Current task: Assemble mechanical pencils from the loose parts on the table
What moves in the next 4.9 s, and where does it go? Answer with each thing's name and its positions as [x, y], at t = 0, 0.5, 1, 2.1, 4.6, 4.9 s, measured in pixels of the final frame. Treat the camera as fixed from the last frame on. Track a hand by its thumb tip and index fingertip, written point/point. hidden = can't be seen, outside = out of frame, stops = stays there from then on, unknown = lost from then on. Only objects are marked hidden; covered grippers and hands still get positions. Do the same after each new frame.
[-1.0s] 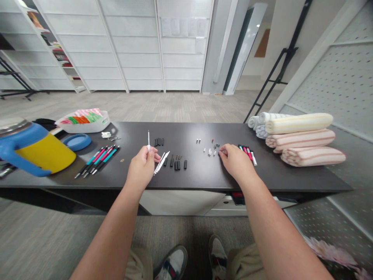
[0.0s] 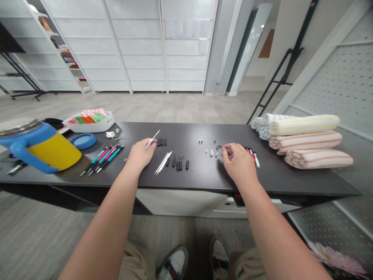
white inner pencil tube: [153, 139] [157, 143] [154, 143] [182, 155] hidden [185, 155]
black pencil barrel: [228, 152] [229, 153] [228, 152] [207, 157] [195, 154] [203, 156]
left hand: [155, 145]/[157, 144] [155, 146]/[156, 147] [154, 148]/[151, 151] [178, 158]/[176, 159] unknown
right hand: [225, 150]/[224, 150] [225, 150]/[224, 151] [225, 150]/[224, 151] [202, 158]/[200, 156] [191, 155]/[189, 156] [199, 156]/[198, 156]

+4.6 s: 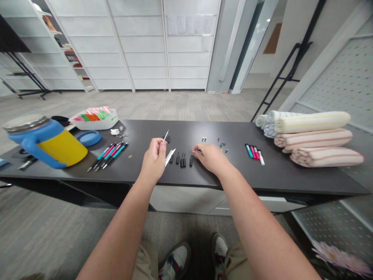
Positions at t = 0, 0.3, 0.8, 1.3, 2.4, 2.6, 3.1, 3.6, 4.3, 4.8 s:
white inner pencil tube: hidden [188, 152] [189, 153] [189, 154] [189, 154] [189, 155] [188, 161] stops
black pencil barrel: [199, 151] [207, 153] [205, 155] [205, 156] [203, 154] [201, 156] [197, 162] stops
right hand: [194, 152]/[193, 153] [203, 153]/[201, 153] [202, 155]/[201, 155] [202, 156]/[201, 156] [201, 156]/[200, 154] [199, 157]/[197, 156] [193, 163]/[192, 161] [192, 165]/[193, 160] [195, 164]/[193, 159] [194, 162]/[194, 160]

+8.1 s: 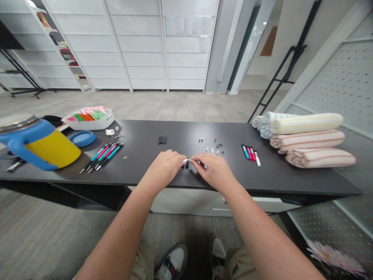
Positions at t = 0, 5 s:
white inner pencil tube: [186, 160] [185, 150]
black pencil barrel: [198, 163] [211, 172]
left hand: [184, 164]/[186, 162] [179, 158]/[181, 157]

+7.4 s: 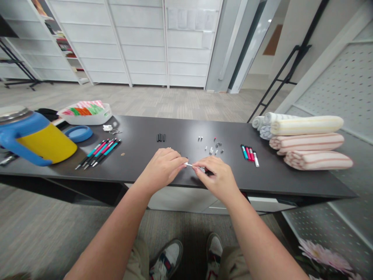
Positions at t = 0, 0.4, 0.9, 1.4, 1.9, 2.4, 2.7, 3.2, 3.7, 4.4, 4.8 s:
black pencil barrel: [209, 173] [209, 173] [209, 173] [209, 173] [209, 173] [209, 173] [212, 169] [210, 162] [201, 165] [202, 168] [201, 170]
right hand: [196, 169]/[193, 169] [195, 168]/[193, 169] [194, 168]/[192, 170] [196, 166]/[196, 158] [196, 167]/[194, 166] [206, 164]/[203, 159] [212, 171]/[208, 169] [207, 166]/[206, 166] [198, 168]/[196, 166] [195, 170]/[194, 166] [193, 170]/[194, 166]

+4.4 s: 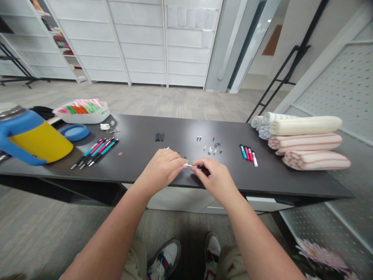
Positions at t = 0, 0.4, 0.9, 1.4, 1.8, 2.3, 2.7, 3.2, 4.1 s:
black pencil barrel: [200, 168] [199, 170] [195, 169] [191, 162] [192, 165] stops
right hand: [193, 170]/[192, 166] [191, 170]/[192, 166] [187, 173]/[187, 155] [193, 169]/[193, 162] [195, 168]/[193, 167] [194, 168]/[195, 175] [193, 170]/[192, 168] stops

